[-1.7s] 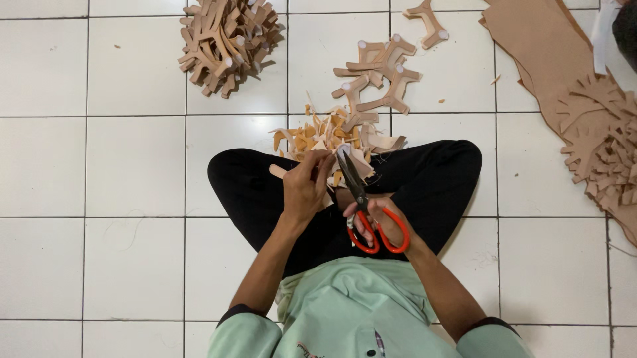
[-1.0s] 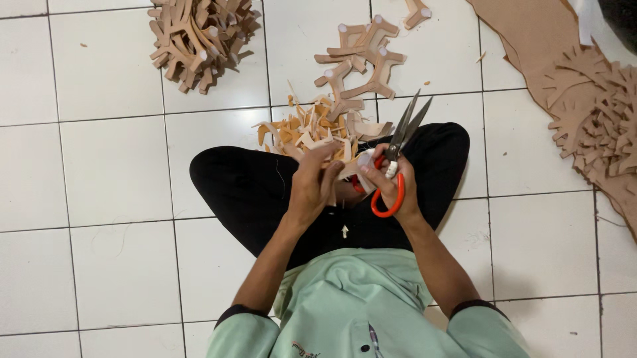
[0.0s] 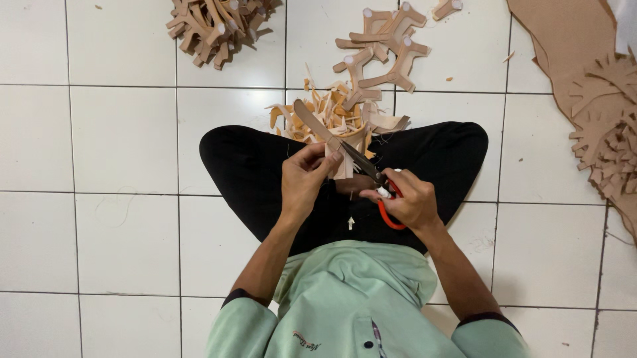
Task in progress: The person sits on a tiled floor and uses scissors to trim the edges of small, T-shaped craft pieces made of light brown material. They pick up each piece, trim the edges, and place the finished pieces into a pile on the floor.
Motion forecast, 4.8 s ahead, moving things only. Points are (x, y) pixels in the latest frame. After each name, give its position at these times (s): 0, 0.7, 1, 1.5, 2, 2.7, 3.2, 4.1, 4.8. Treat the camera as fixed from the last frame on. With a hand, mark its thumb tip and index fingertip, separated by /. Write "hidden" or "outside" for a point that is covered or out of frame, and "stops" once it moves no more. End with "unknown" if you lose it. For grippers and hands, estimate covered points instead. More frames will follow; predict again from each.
red-handled scissors: (381, 181) (393, 154) (382, 168) (392, 157) (373, 202) (399, 152) (392, 165) (380, 195) (391, 166)
tan branched craft piece with white dot: (338, 140) (359, 132) (350, 137) (355, 142) (338, 123) (365, 161) (361, 166) (348, 184) (314, 149)
left hand: (337, 155)/(336, 147) (347, 175)/(350, 161) (351, 165)/(348, 156) (352, 165)/(351, 164) (335, 150)/(333, 147) (352, 171)/(356, 174) (355, 158)/(354, 153) (340, 156)/(340, 152) (338, 151)/(333, 138)
right hand: (362, 196)/(387, 173) (367, 169)/(374, 155) (363, 175)/(370, 160) (368, 173)/(374, 159) (386, 201)/(368, 218) (363, 163)/(380, 150) (362, 174)/(373, 164) (381, 201)/(370, 210) (372, 170)/(374, 169)

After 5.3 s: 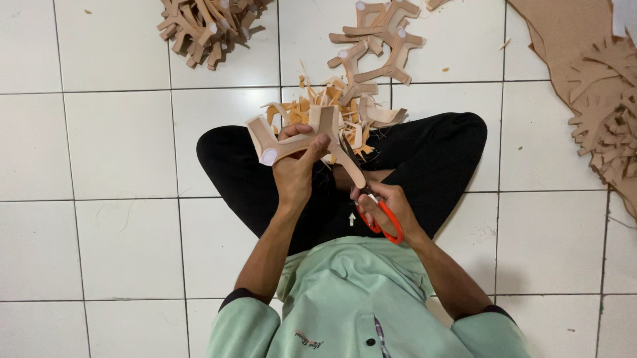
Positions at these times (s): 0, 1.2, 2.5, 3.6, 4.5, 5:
red-handled scissors: (366, 191) (366, 193) (394, 147) (363, 185) (369, 187) (369, 192)
tan branched craft piece with white dot: (299, 144) (300, 148) (342, 132) (345, 109) (344, 118) (335, 118)
left hand: (322, 138)/(308, 128) (324, 141)/(319, 127) (346, 158)/(334, 150) (334, 143)/(333, 133) (328, 149)/(318, 136) (329, 143)/(328, 127)
right hand: (359, 196)/(356, 199) (359, 196)/(352, 194) (366, 154)/(380, 146) (364, 192)/(357, 202) (360, 198)/(363, 198) (370, 199)/(362, 208)

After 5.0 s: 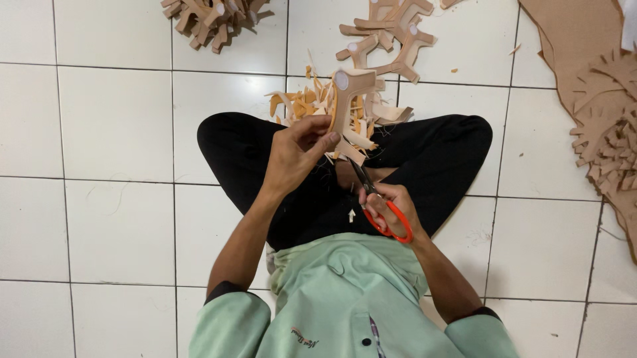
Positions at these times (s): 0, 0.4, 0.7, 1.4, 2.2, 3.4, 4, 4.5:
red-handled scissors: (370, 189) (366, 182) (366, 177) (370, 183) (373, 188) (374, 176) (375, 182) (384, 192)
tan branched craft piece with white dot: (341, 111) (344, 122) (347, 124) (349, 146) (361, 157) (321, 154) (315, 157) (325, 145)
left hand: (334, 137)/(333, 121) (341, 145)/(337, 114) (349, 148)/(339, 113) (344, 140)/(347, 130) (345, 145)/(335, 143) (314, 121)/(321, 120) (328, 136)/(323, 132) (345, 151)/(335, 123)
right hand: (371, 196)/(362, 205) (370, 191)/(355, 191) (366, 183)/(358, 194) (371, 188)/(365, 202) (370, 186)/(352, 187) (375, 185)/(362, 183) (372, 187)/(367, 197) (384, 207)/(376, 201)

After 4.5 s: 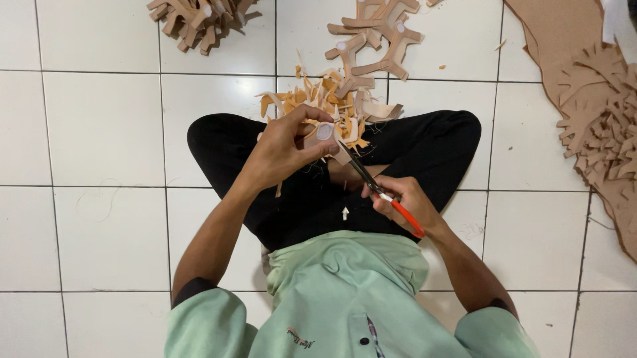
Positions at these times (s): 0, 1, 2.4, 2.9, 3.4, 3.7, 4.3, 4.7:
red-handled scissors: (376, 189) (375, 183) (386, 164) (407, 111) (407, 104) (399, 101) (402, 111) (366, 147)
tan branched craft piece with white dot: (317, 144) (328, 157) outside stops
tan branched craft piece with white dot: (395, 50) (395, 50) (395, 50) (395, 50) (395, 50) (397, 50) (379, 81) (350, 111)
left hand: (336, 149)/(325, 121) (335, 145)/(337, 129) (256, 6)/outside (259, 75)/(255, 72) (350, 79)/(350, 64) (352, 85)/(358, 67) (328, 116)/(321, 115) (342, 106)/(341, 99)
right hand: (377, 204)/(369, 198) (370, 195)/(368, 202) (377, 165)/(378, 179) (403, 109)/(393, 118) (421, 94)/(391, 102) (405, 94)/(381, 104) (380, 115)/(386, 109) (348, 148)/(361, 139)

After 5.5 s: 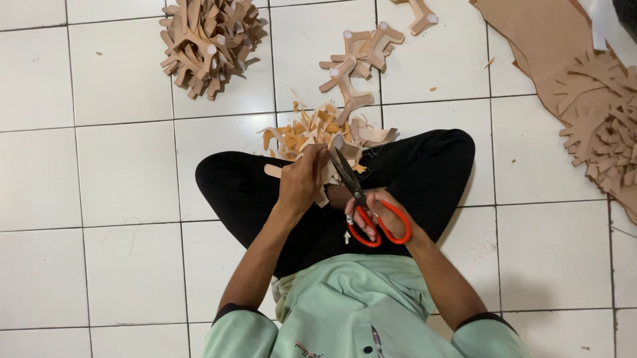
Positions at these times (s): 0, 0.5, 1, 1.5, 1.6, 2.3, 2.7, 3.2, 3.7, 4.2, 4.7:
red-handled scissors: (360, 199) (401, 162) (410, 149) (371, 182) (371, 183) (383, 156) (376, 173) (391, 164) (365, 203) (386, 159) (380, 179)
tan branched craft piece with white dot: (326, 167) (341, 174) (354, 152) (329, 143) (330, 143) (335, 136) (334, 141) (318, 137) (317, 141) (348, 179) (354, 172)
left hand: (324, 153)/(321, 149) (336, 167)/(336, 163) (333, 161)/(339, 153) (326, 157)/(327, 150) (329, 159)/(331, 153) (338, 177)/(338, 166) (337, 163)/(336, 159) (324, 156)/(322, 154) (321, 157)/(320, 155) (353, 190)/(355, 190) (356, 172)/(351, 160)
right hand: (376, 195)/(351, 213) (382, 173)/(382, 166) (380, 153)/(392, 144) (353, 197)/(374, 175) (353, 195)/(374, 174) (357, 176)/(366, 157) (355, 185)/(355, 169) (369, 173)/(376, 160) (377, 195)/(360, 219) (359, 170)/(367, 161) (360, 178)/(371, 165)

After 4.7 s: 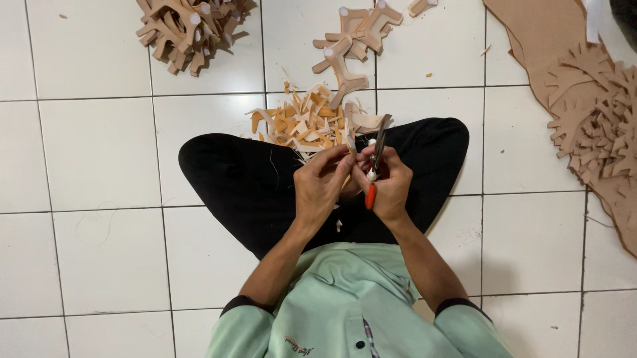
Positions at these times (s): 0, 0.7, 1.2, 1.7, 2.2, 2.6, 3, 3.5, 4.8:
red-handled scissors: (373, 167) (367, 194) (368, 184) (376, 160) (368, 173) (353, 199) (355, 197) (355, 180) (375, 167)
tan branched craft piece with white dot: (349, 159) (336, 179) (340, 180) (357, 139) (297, 150) (282, 154) (286, 154) (311, 162) (308, 137)
left hand: (349, 159)/(345, 147) (325, 152)/(325, 148) (331, 154)/(331, 150) (342, 182)/(332, 164) (313, 150)/(312, 138) (309, 151)/(306, 142) (307, 153)/(306, 141) (324, 162)/(329, 156) (313, 165)/(317, 157)
right hand: (353, 165)/(365, 152) (375, 203)/(359, 204) (357, 201)/(358, 199) (355, 168)/(355, 161) (351, 179)/(355, 169) (350, 203)/(341, 206) (350, 201)/(350, 211) (354, 191)/(343, 192) (357, 177)/(356, 171)

